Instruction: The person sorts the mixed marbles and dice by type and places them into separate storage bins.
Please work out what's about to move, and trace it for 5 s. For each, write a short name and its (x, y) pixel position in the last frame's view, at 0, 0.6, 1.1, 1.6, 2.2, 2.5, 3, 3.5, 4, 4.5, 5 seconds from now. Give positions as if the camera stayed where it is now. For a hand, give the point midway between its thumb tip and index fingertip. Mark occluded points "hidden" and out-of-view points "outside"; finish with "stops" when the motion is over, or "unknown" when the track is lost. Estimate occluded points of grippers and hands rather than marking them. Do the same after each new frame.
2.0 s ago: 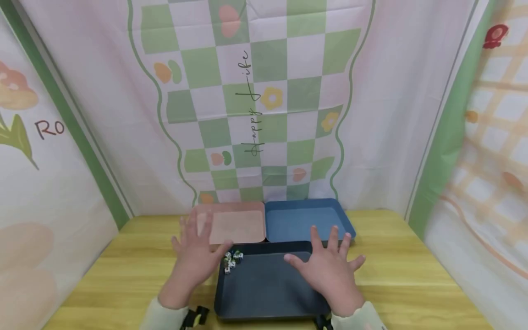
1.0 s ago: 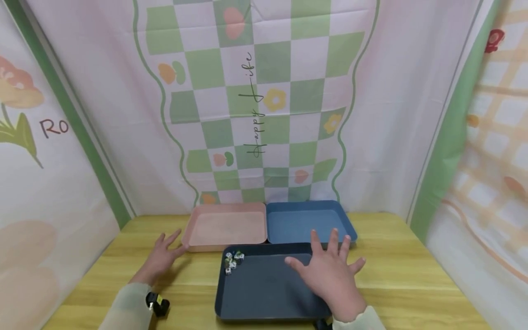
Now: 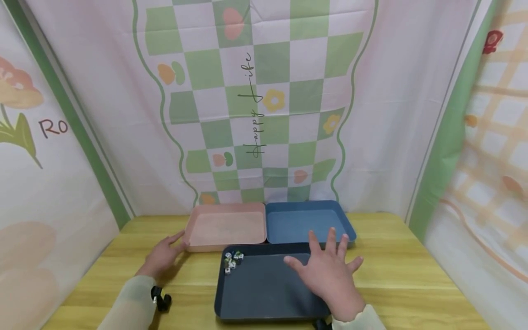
right hand: (310, 244) (299, 227) (284, 226) (265, 246) (254, 257) (253, 257) (250, 261) (250, 262) (251, 265) (250, 261) (255, 235)

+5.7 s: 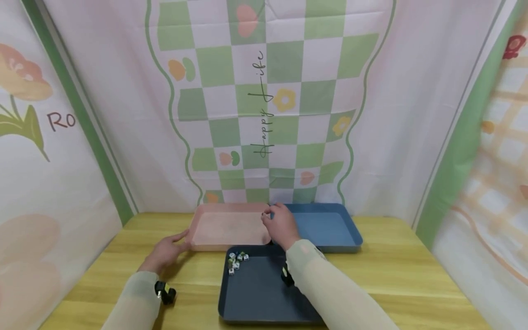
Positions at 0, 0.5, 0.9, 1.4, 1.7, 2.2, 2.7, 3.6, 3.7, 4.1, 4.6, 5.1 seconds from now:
green glass marble: (243, 253) (243, 253) (243, 253) (243, 253) (243, 253) (243, 253) hidden hidden hidden (243, 271) (225, 312) (225, 312)
right hand: (274, 214) (278, 211) (281, 211) (278, 212) (274, 212) (256, 244) (256, 253) (255, 256) (255, 257) (255, 260) (257, 262) (260, 261)

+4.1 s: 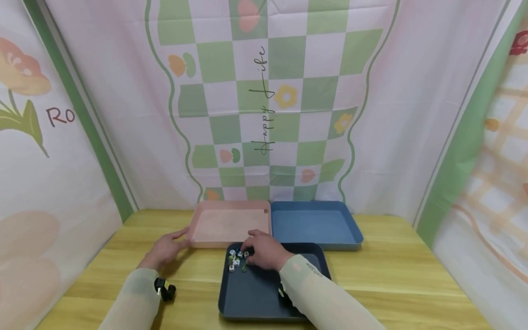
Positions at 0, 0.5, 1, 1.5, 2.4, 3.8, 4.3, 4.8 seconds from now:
green glass marble: (244, 269) (225, 310) stops
white die: (246, 254) (246, 254) (249, 259) (248, 261) (251, 242) (303, 213) stops
right hand: (255, 258) (258, 259) (261, 259) (258, 262) (262, 241) (314, 209) (316, 207) (300, 207)

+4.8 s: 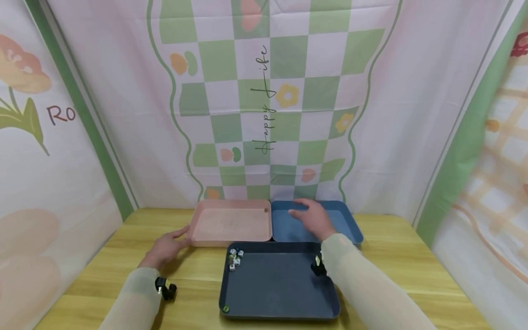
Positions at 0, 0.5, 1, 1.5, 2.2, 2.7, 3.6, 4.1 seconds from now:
right hand: (301, 206) (268, 222) (249, 265) (242, 295) (240, 305) (238, 308) stops

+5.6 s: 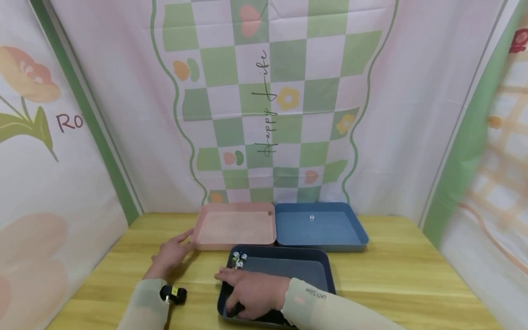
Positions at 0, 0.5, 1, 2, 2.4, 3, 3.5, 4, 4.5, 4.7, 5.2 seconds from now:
green glass marble: (230, 314) (231, 314) (232, 300) (263, 212) (266, 209) (267, 213) stops
right hand: (244, 315) (245, 315) (243, 300) (274, 214) (275, 210) (282, 206) (283, 205) (267, 213) (245, 262) (246, 264) (243, 266)

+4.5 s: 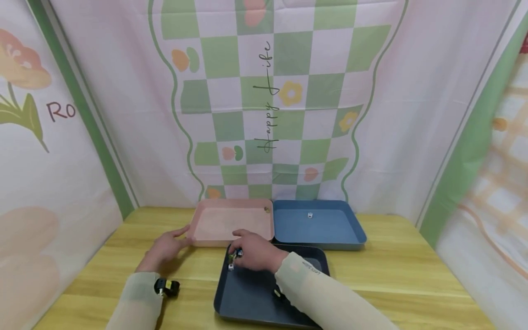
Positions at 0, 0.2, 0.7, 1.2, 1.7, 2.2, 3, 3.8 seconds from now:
right hand: (243, 259) (243, 261) (241, 263) (241, 266) (243, 271) (245, 272) (246, 274) (251, 262)

